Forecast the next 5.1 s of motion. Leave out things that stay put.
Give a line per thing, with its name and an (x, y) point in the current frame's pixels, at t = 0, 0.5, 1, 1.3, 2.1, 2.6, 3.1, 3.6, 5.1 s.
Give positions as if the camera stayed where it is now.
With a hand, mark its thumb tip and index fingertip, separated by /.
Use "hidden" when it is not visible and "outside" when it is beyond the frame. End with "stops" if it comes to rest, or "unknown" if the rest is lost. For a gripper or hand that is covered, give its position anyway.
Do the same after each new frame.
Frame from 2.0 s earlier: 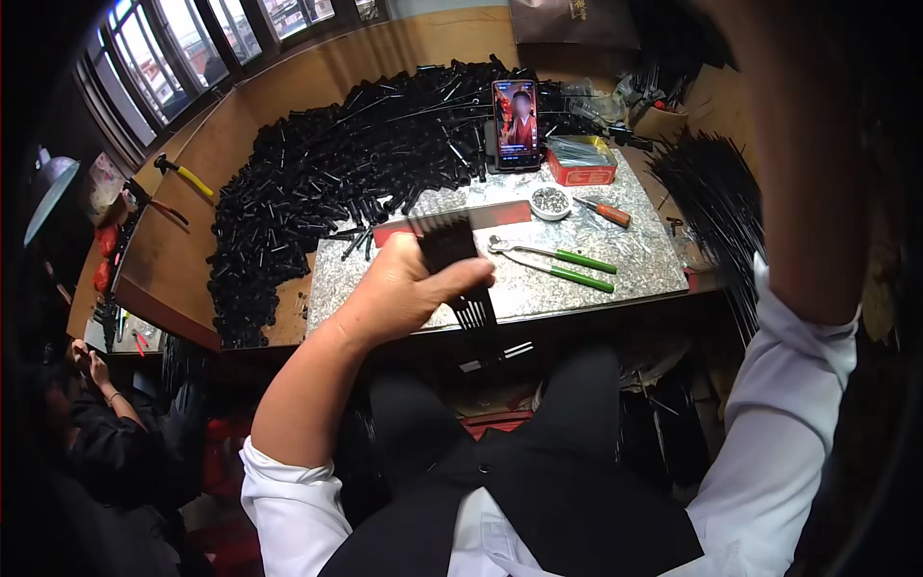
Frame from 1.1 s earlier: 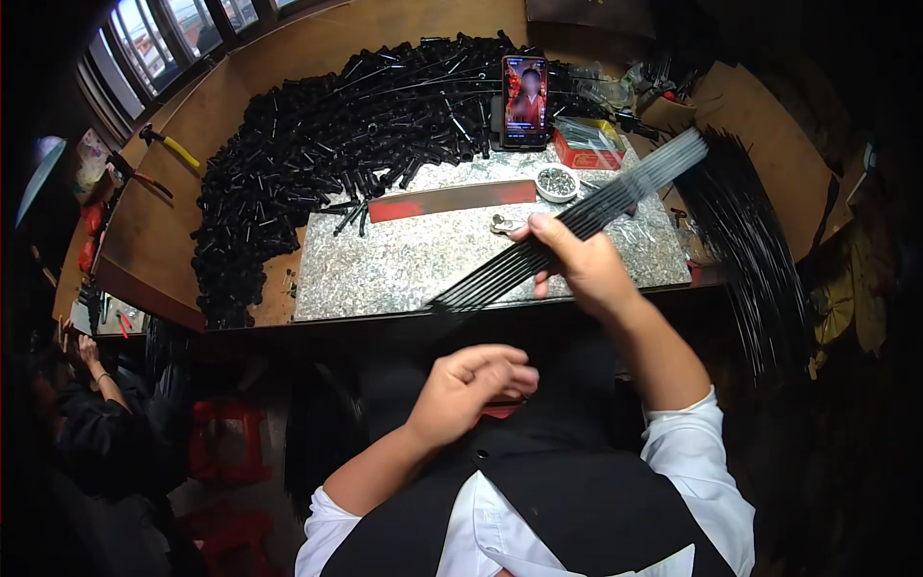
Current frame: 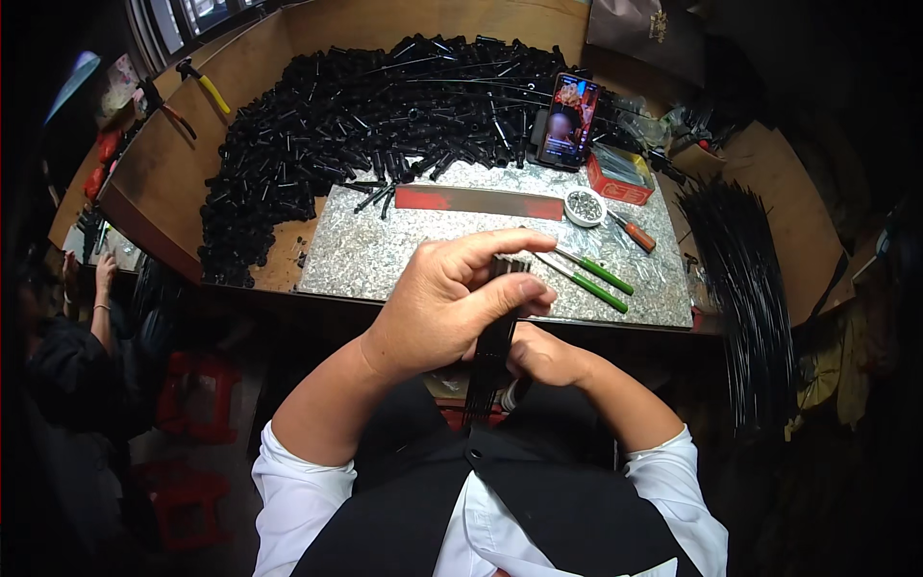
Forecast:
bundle of black umbrella ribs: (492, 343) (497, 375) (488, 356) (486, 356) (497, 367) (496, 366) (490, 368) (485, 356) (485, 358)
slim black plastic notch piece: hidden hidden hidden hidden hidden hidden hidden (435, 254) (468, 271)
left hand: (533, 281)/(550, 245) (505, 433)/(481, 230) (463, 290)/(470, 277) (473, 295)/(480, 286) (388, 254)/(371, 223) (296, 209)/(293, 197) (304, 196)/(300, 188) (436, 243)/(439, 229) (458, 263)/(474, 244)
right hand: (502, 349)/(469, 356) (479, 315)/(476, 322) (483, 327)/(476, 323) (481, 326)/(476, 327) (494, 321)/(488, 327) (495, 317)/(490, 325) (485, 323)/(481, 334) (486, 313)/(480, 327) (480, 310)/(471, 320)

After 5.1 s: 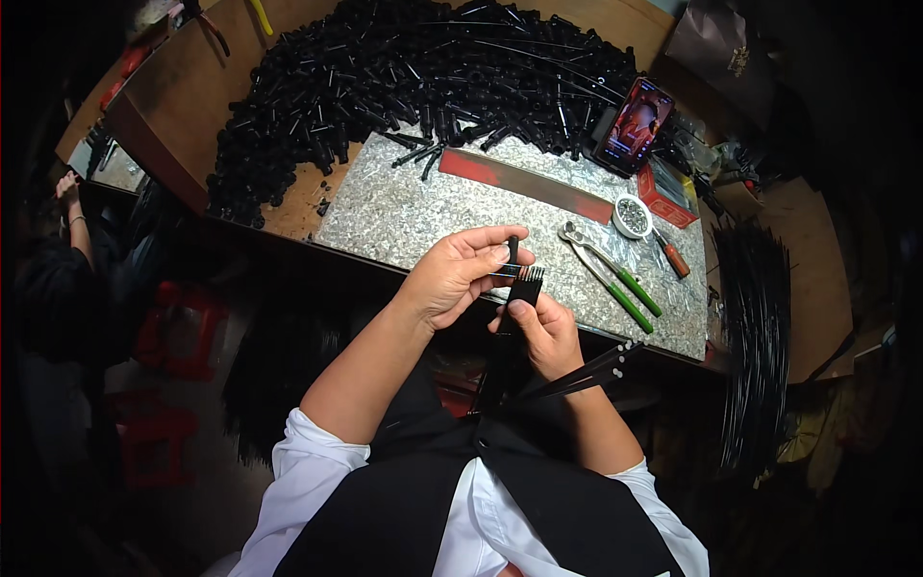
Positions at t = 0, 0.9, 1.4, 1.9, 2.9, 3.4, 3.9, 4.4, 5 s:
slim black plastic notch piece: (512, 260) (518, 265) (513, 267) (512, 268) (508, 276) (499, 273) stops
left hand: (504, 249)/(523, 232) (506, 281)/(521, 259) (516, 288)/(521, 263) (513, 295)/(519, 271) (503, 297)/(510, 277) (487, 282)/(512, 282) (485, 276)/(512, 276) (485, 275)/(507, 270) (478, 278)/(507, 277)
right hand: (515, 302)/(500, 310) (511, 309)/(500, 308) (506, 317)/(502, 311) (506, 318)/(503, 310) (501, 325)/(505, 325) (499, 317)/(513, 338) (500, 313)/(511, 334) stops

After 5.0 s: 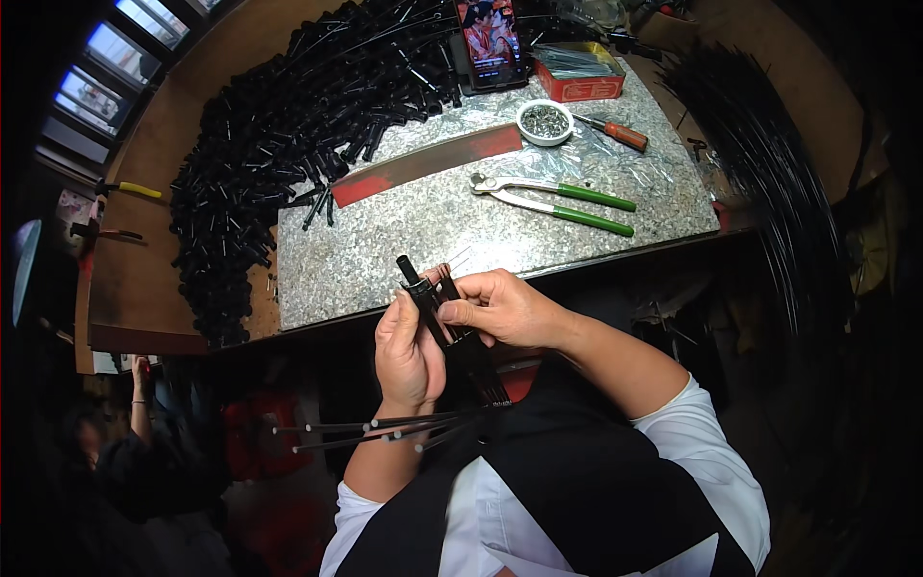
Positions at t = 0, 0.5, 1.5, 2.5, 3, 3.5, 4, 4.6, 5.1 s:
bundle of black umbrella ribs: (469, 356) (457, 353) (452, 344) (457, 348) (454, 359) (461, 365) (450, 354) (441, 355) (445, 360)
slim black plastic notch piece: (412, 277) (413, 273) (430, 261) (439, 260) hidden hidden hidden hidden hidden
black plastic runner sleeve: hidden hidden (427, 104) (405, 206) (399, 243) (396, 256) (416, 240) (414, 248) (411, 248)
left hand: (396, 294)/(430, 272) (397, 292)/(430, 270) (415, 278)/(451, 251) (424, 281)/(459, 250) (423, 285)/(465, 277) (426, 288)/(469, 269) (414, 285)/(453, 269) (414, 288)/(455, 274) (402, 289)/(436, 271)
right hand: (439, 310)/(461, 326) (439, 309)/(449, 320) (430, 105)/(423, 101) (403, 199)/(384, 162) (400, 248)/(377, 204) (399, 270)/(375, 225) (412, 257)/(391, 204) (427, 292)/(424, 278) (443, 299)/(441, 259)

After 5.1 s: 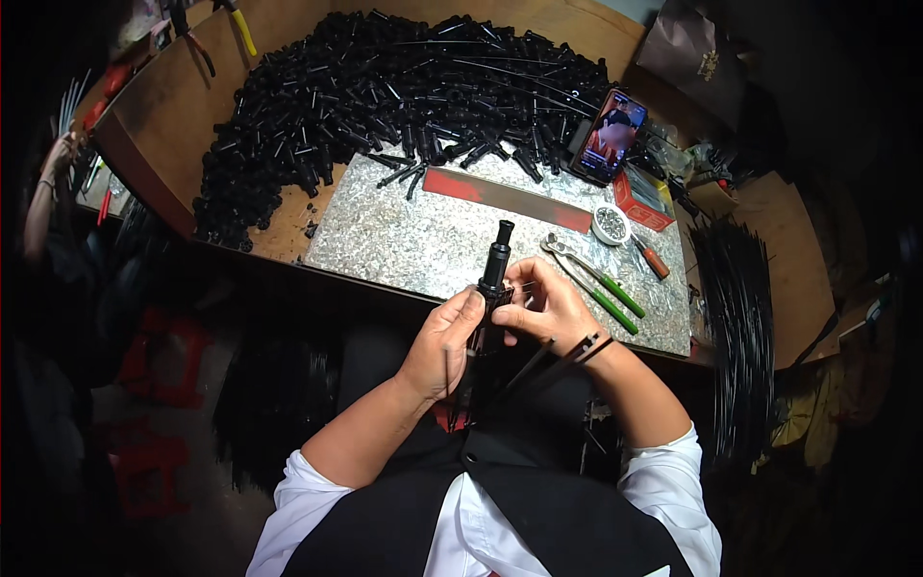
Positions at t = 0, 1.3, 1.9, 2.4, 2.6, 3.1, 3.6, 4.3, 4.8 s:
bundle of black umbrella ribs: (476, 368) (460, 362) (440, 332) (389, 298) (392, 300) (386, 306) (391, 294) (372, 293) (368, 292)
black plastic runner sleeve: (496, 263) (460, 270) (436, 251) (398, 237) (401, 241) (400, 250) (399, 231) (363, 242) (363, 256)
left hand: (477, 291)/(510, 291) (449, 304)/(479, 282) (414, 274)/(438, 254) (412, 278)/(405, 259) (420, 281)/(407, 258) (410, 294)/(404, 264) (435, 285)/(386, 233) (404, 279)/(381, 253) (403, 288)/(385, 265)
right hand: (498, 316)/(508, 284) (476, 328)/(475, 347) (451, 319)/(459, 322) (413, 300)/(434, 304) (416, 306)/(439, 309) (422, 312)/(435, 319) (416, 285)/(430, 298) (403, 296)/(414, 304) (399, 304)/(409, 308)

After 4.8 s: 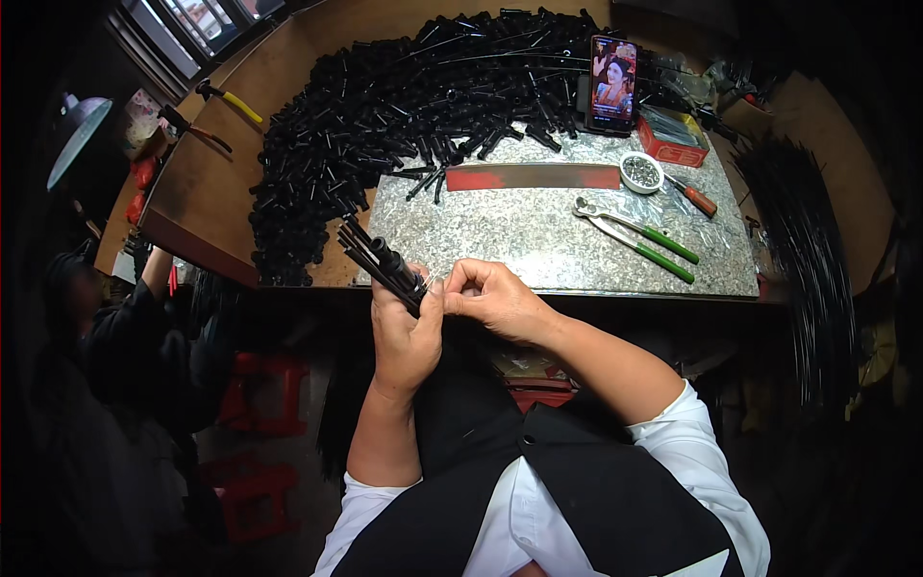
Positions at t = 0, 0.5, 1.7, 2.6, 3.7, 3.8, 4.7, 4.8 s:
bundle of black umbrella ribs: (408, 296) (419, 314) (422, 311) (429, 318) (430, 308) (432, 305) (437, 306) (439, 303)
black plastic runner sleeve: (394, 265) (419, 299) (423, 301) (432, 308) (436, 299) (434, 294) (443, 293) (447, 288)
green-handled pincers: (635, 235) (635, 235) (576, 272) (540, 320) (535, 346) (541, 326) (545, 321) (550, 324)
left hand: (437, 285)/(416, 268) (456, 304)/(439, 288) (478, 309)/(464, 304) (484, 359)/(472, 301) (494, 345)/(476, 310) (491, 336)/(474, 300) (481, 349)/(476, 287) (481, 351)/(474, 280)
right hand: (441, 300)/(452, 302) (490, 311)/(491, 291) (609, 296)/(633, 286) (588, 319)/(590, 312) (558, 388)/(561, 331) (570, 361)/(570, 310) (577, 355)/(564, 288) (577, 363)/(560, 308)

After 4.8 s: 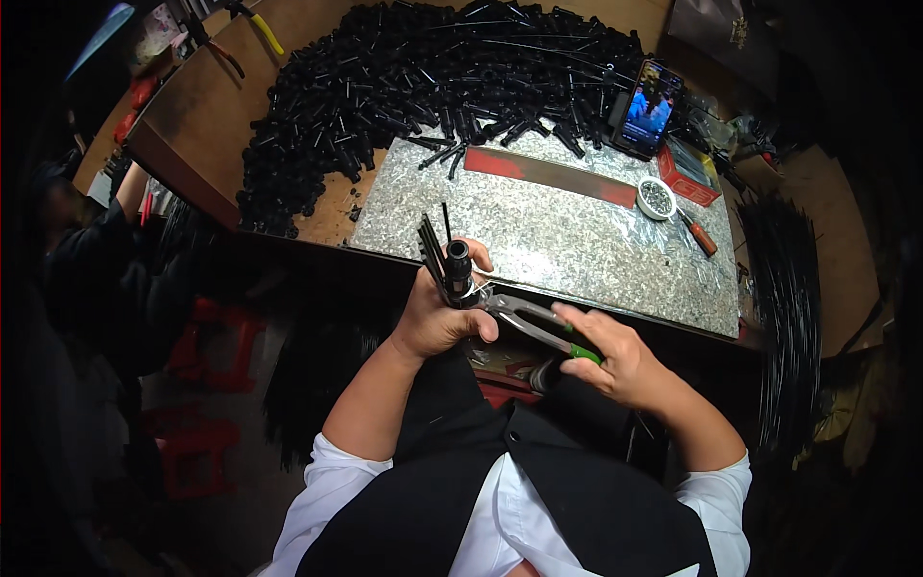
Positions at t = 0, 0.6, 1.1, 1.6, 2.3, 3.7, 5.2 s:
bundle of black umbrella ribs: (448, 284) (456, 290) (438, 285) (466, 304) (459, 305) (451, 281) (477, 343)
black plastic runner sleeve: (460, 270) (466, 278) (444, 276) (476, 297) (470, 299) (457, 272) (492, 334)
green-handled pincers: (548, 326) (552, 323) (552, 332) (567, 338) (564, 344) (589, 295) (570, 394)
left hand: (492, 344)/(484, 267) (512, 345)/(476, 265) (489, 344)/(471, 269) (508, 367)/(482, 289) (509, 365)/(477, 296) (504, 337)/(475, 302) (514, 382)/(529, 330)
right hand: (568, 370)/(562, 312) (576, 358)/(574, 320) (582, 368)/(573, 321) (621, 354)/(606, 299) (599, 364)/(588, 312) (631, 299)/(650, 288) (594, 447)/(581, 423)

